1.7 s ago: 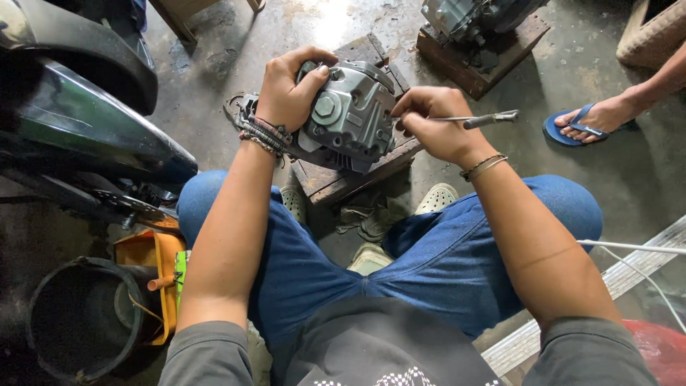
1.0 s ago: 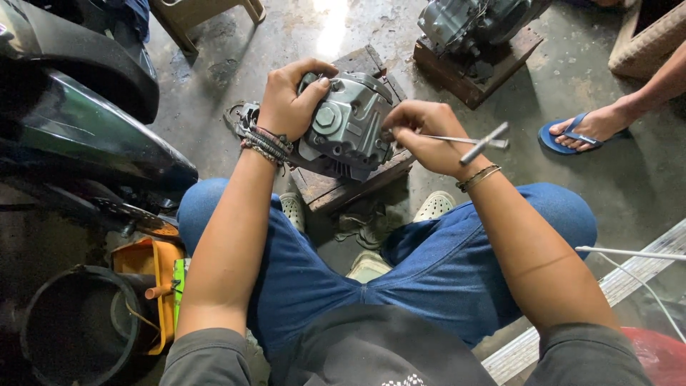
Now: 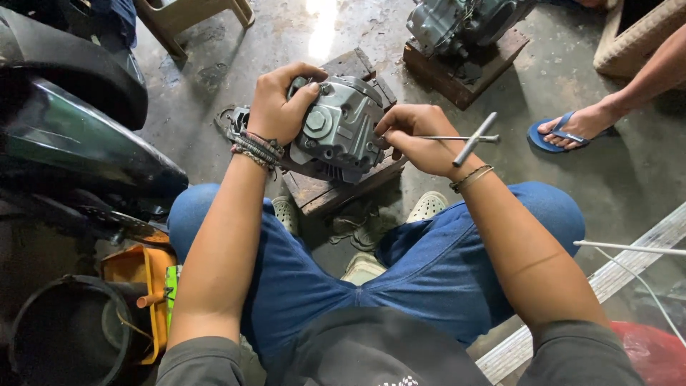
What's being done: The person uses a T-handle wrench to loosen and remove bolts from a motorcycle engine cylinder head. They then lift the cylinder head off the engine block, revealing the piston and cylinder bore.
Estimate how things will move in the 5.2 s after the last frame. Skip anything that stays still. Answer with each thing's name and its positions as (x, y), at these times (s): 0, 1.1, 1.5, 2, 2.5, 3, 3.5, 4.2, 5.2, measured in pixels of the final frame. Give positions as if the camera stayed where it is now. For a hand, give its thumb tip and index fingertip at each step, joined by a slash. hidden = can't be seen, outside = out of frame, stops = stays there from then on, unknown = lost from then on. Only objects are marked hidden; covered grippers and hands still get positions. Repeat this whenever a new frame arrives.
metal T-handle wrench: (446, 138) (434, 166) (435, 164) (432, 164) (430, 171) (432, 167) (433, 163) (435, 171) (426, 175)
left hand: (314, 86)/(328, 77) (313, 84)/(325, 77) (312, 84)/(325, 79) (312, 84)/(325, 77) (314, 84)/(327, 77) (313, 84)/(325, 77) (312, 86)/(325, 77) (312, 85)/(325, 78) (299, 77)/(309, 79)
right hand: (393, 136)/(378, 138) (372, 160)/(385, 160) (374, 161)/(390, 162) (366, 162)/(388, 168) (369, 166)/(381, 168) (371, 162)/(385, 166) (379, 159)/(398, 168) (381, 161)/(399, 167) (379, 153)/(404, 163)

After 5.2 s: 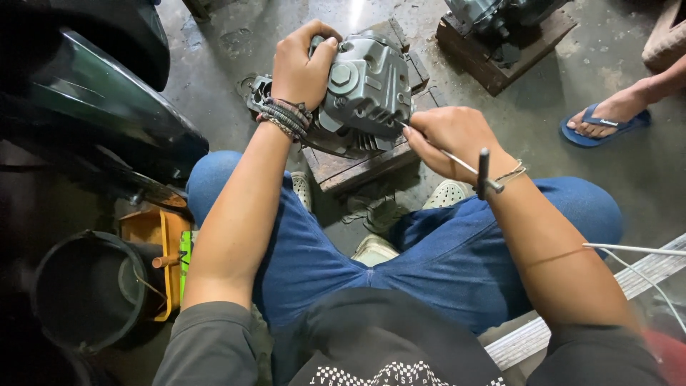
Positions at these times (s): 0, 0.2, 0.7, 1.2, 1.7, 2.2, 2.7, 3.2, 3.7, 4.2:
metal T-handle wrench: (454, 159) (454, 160) (445, 164) (438, 172) (437, 169) (439, 164) (440, 162) (443, 152) (448, 150) (438, 157)
left hand: (331, 41)/(340, 45) (330, 39)/(338, 43) (320, 39)/(327, 44) (320, 40)/(326, 44) (320, 40)/(325, 44) (316, 41)/(322, 45) stops
right hand: (407, 131)/(431, 144) (408, 131)/(432, 144) (410, 126)/(430, 134) (405, 129)/(424, 139) (406, 124)/(425, 135) stops

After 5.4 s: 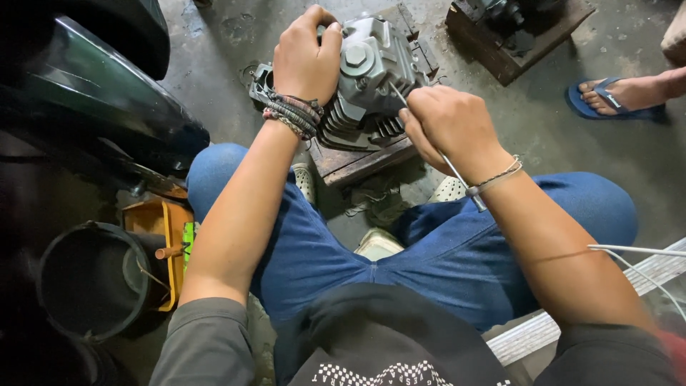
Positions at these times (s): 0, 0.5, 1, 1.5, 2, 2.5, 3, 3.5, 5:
grey finned cylinder head: (368, 83) (368, 78) (364, 81) (365, 84) (365, 63) (362, 68) (362, 71) (363, 75) (373, 81)
metal T-handle wrench: (442, 155) (473, 145) (470, 141) (468, 140) (473, 143) (472, 146) (470, 145) (468, 148) (476, 139)
left hand: (333, 26)/(337, 29) (334, 12)/(326, 30) (354, 36)/(327, 35) (360, 55)/(321, 28) (360, 30)/(328, 28) (361, 44)/(341, 15) (360, 54)/(357, 15) (365, 67)/(359, 22) (374, 62)/(361, 30)
right hand: (404, 111)/(425, 121) (426, 109)/(436, 129) (427, 99)/(446, 126) (428, 102)/(425, 110) (433, 104)/(428, 101) (431, 106)/(429, 97) (430, 108)/(434, 114) (426, 112)/(436, 126) (437, 98)/(452, 121)

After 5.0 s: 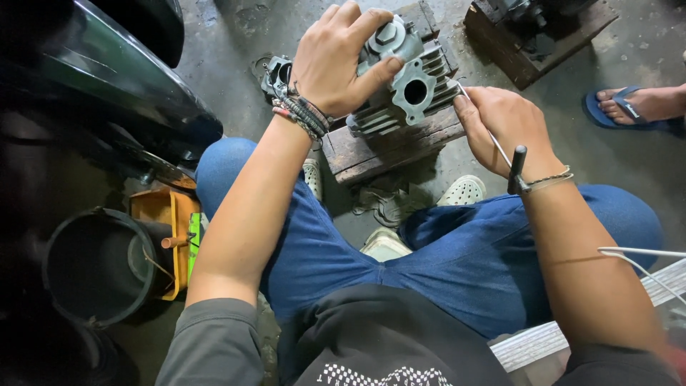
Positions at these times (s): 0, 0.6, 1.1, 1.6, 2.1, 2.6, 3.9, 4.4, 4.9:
grey finned cylinder head: (397, 77) (386, 70) (382, 78) (382, 83) (410, 71) (421, 72) (424, 87) (401, 93) (395, 90)
metal T-handle wrench: (496, 143) (489, 155) (500, 159) (468, 166) (452, 135) (502, 119) (508, 136) (495, 118) (483, 110)
left hand: (400, 58)/(387, 24) (373, 42)/(378, 6) (362, 54)/(376, 22) (373, 40)/(366, 28) (423, 16)/(400, 14) (430, 51)/(428, 11) (421, 92)/(406, 33) (391, 121)/(372, 25) (385, 145)/(369, 27)
right hand: (459, 98)/(473, 122) (447, 116)/(450, 105) (450, 119)/(442, 118) (427, 115)/(430, 100) (415, 108)/(466, 92) (465, 100)/(481, 70) (463, 123)/(482, 81) (447, 108)/(454, 49) (433, 103)/(438, 47)

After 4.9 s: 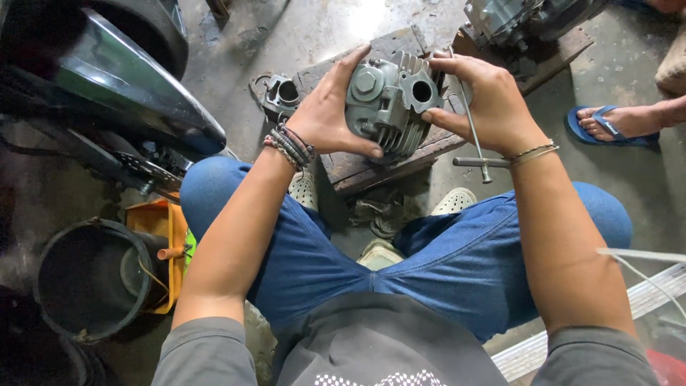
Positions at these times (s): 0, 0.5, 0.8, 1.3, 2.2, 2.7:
grey finned cylinder head: (391, 104) (391, 104) (394, 96) (377, 94) (374, 95) (390, 100)
metal T-handle wrench: (472, 122) (470, 128) (465, 127) (452, 141) (439, 145) (466, 129)
left hand: (383, 154)/(367, 47) (387, 153)/(370, 60) (395, 126)/(368, 55) (376, 89)/(344, 49) (373, 134)/(328, 43) (384, 115)/(356, 45)
right hand: (426, 116)/(430, 66) (428, 114)/(431, 64) (430, 97)/(434, 60) (418, 118)/(414, 100) (397, 118)/(404, 118) (421, 98)/(428, 107)

